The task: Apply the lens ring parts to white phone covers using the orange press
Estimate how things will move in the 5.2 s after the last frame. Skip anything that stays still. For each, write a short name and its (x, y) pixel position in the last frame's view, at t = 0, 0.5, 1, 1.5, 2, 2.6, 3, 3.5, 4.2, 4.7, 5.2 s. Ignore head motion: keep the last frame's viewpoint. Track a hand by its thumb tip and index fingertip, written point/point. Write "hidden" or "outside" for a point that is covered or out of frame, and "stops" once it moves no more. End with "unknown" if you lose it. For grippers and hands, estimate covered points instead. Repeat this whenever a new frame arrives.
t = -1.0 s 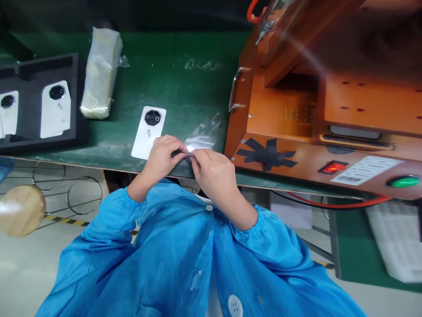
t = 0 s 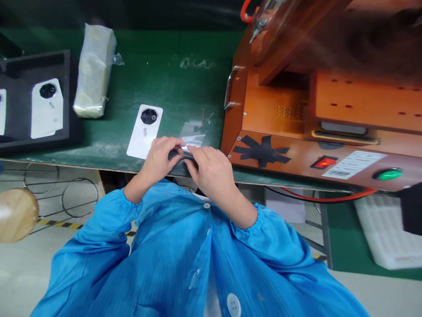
white phone cover with black lens ring: (145, 132) (145, 132) (145, 132) (145, 132) (163, 148) (165, 148) (166, 149) (167, 149) (160, 176) (343, 180) (356, 110)
left hand: (182, 153)/(183, 148) (187, 161)/(192, 145) (182, 163)/(184, 155) (150, 151)/(153, 156) (165, 174)/(159, 154) (169, 175)/(162, 157) (169, 175)/(163, 156) (168, 175)/(162, 156) (137, 151)/(139, 143) outside/(391, 76) (403, 92)/(380, 99)
right hand: (188, 156)/(186, 152) (193, 160)/(189, 158) (196, 153)/(190, 157) (157, 141)/(166, 151) (162, 128)/(167, 136) (163, 131)/(166, 138) (164, 132)/(165, 137) (161, 131)/(167, 134) (183, 196)/(167, 188) (417, 233)/outside (397, 128)/(368, 112)

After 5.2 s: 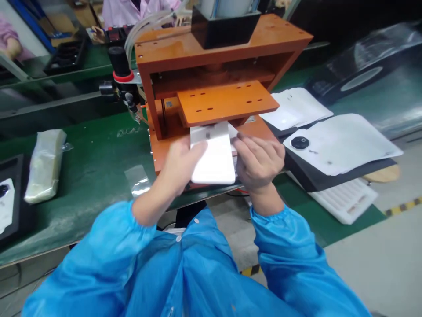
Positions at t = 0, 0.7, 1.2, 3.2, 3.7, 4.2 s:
white phone cover with black lens ring: (232, 134) (205, 134) (202, 134) (194, 149) hidden hidden
white phone cover with black lens ring: (212, 154) (159, 212) (203, 212) (311, 139) hidden hidden
left hand: (206, 140)/(205, 143) (152, 217)/(154, 225) (191, 217)/(189, 223) unknown
right hand: (235, 146)/(225, 140) (193, 128)/(197, 115) (205, 128)/(209, 115) (300, 147)/(314, 132) unknown

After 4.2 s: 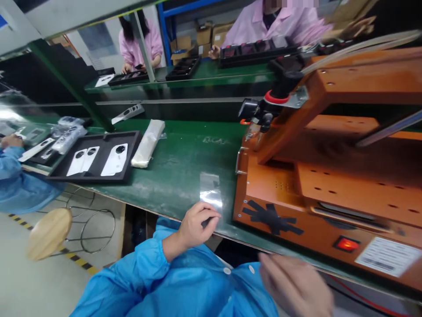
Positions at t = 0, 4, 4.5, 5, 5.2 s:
white phone cover with black lens ring: hidden (149, 109) (159, 126) (175, 156) (176, 181)
left hand: (216, 220)/(221, 218) (152, 120)/(143, 117) unknown

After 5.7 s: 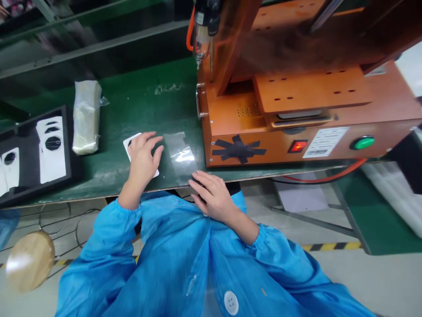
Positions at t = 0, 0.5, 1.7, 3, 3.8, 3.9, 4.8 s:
white phone cover with black lens ring: (138, 154) (136, 157) (136, 157) (154, 176) stops
left hand: (163, 147)/(164, 137) (170, 156)/(171, 152) (144, 177)/(146, 182) (172, 199)/(159, 180) stops
right hand: (195, 192)/(188, 182) (175, 155)/(170, 149) (172, 164)/(168, 160) (154, 158)/(160, 163) (158, 157)/(161, 161) (158, 157)/(161, 161) (159, 159)/(161, 157)

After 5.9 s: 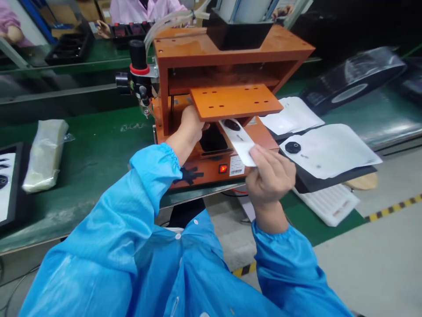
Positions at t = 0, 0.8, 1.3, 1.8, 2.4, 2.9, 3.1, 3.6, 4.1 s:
white phone cover with black lens ring: hidden (190, 214) (189, 217) (188, 221) (188, 210) (189, 201) (189, 197) (350, 147) (300, 150)
white phone cover with black lens ring: (240, 141) (211, 134) (211, 139) (210, 136) (222, 136) stops
left hand: (209, 107)/(211, 108) (184, 217)/(179, 224) (184, 221)/(179, 228) (182, 225)/(177, 231) (180, 203)/(179, 211) (181, 200)/(177, 209) (184, 199)/(182, 204) (166, 203)/(169, 192) (136, 196)/(135, 190)
right hand: (260, 165)/(245, 152) (212, 147)/(210, 139) (193, 131)/(194, 122) (200, 122)/(197, 119) (245, 168)/(242, 153) (256, 176)/(254, 159) (253, 178)/(254, 164) (329, 161)/(327, 156) (296, 154)/(315, 146)

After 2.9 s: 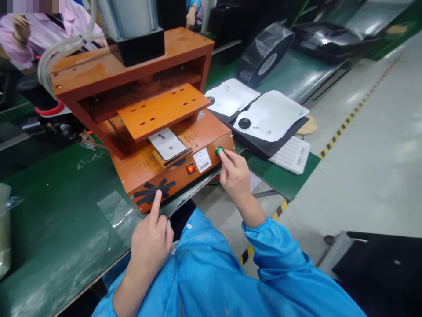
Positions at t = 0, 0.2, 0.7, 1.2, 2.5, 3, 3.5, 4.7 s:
white phone cover with black lens ring: (171, 218) (170, 214) (277, 115) (250, 125) hidden hidden hidden hidden
white phone cover with black lens ring: outside outside outside outside outside outside outside (73, 247)
left hand: (165, 220)/(163, 231) (164, 219)/(165, 225) (148, 232)/(147, 220) (118, 236)/(115, 230) (131, 232)/(133, 232) outside outside (124, 217)/(115, 202)
right hand: (223, 164)/(216, 150) (220, 169)/(216, 155) (268, 131)/(266, 127) (248, 131)/(259, 118) unknown

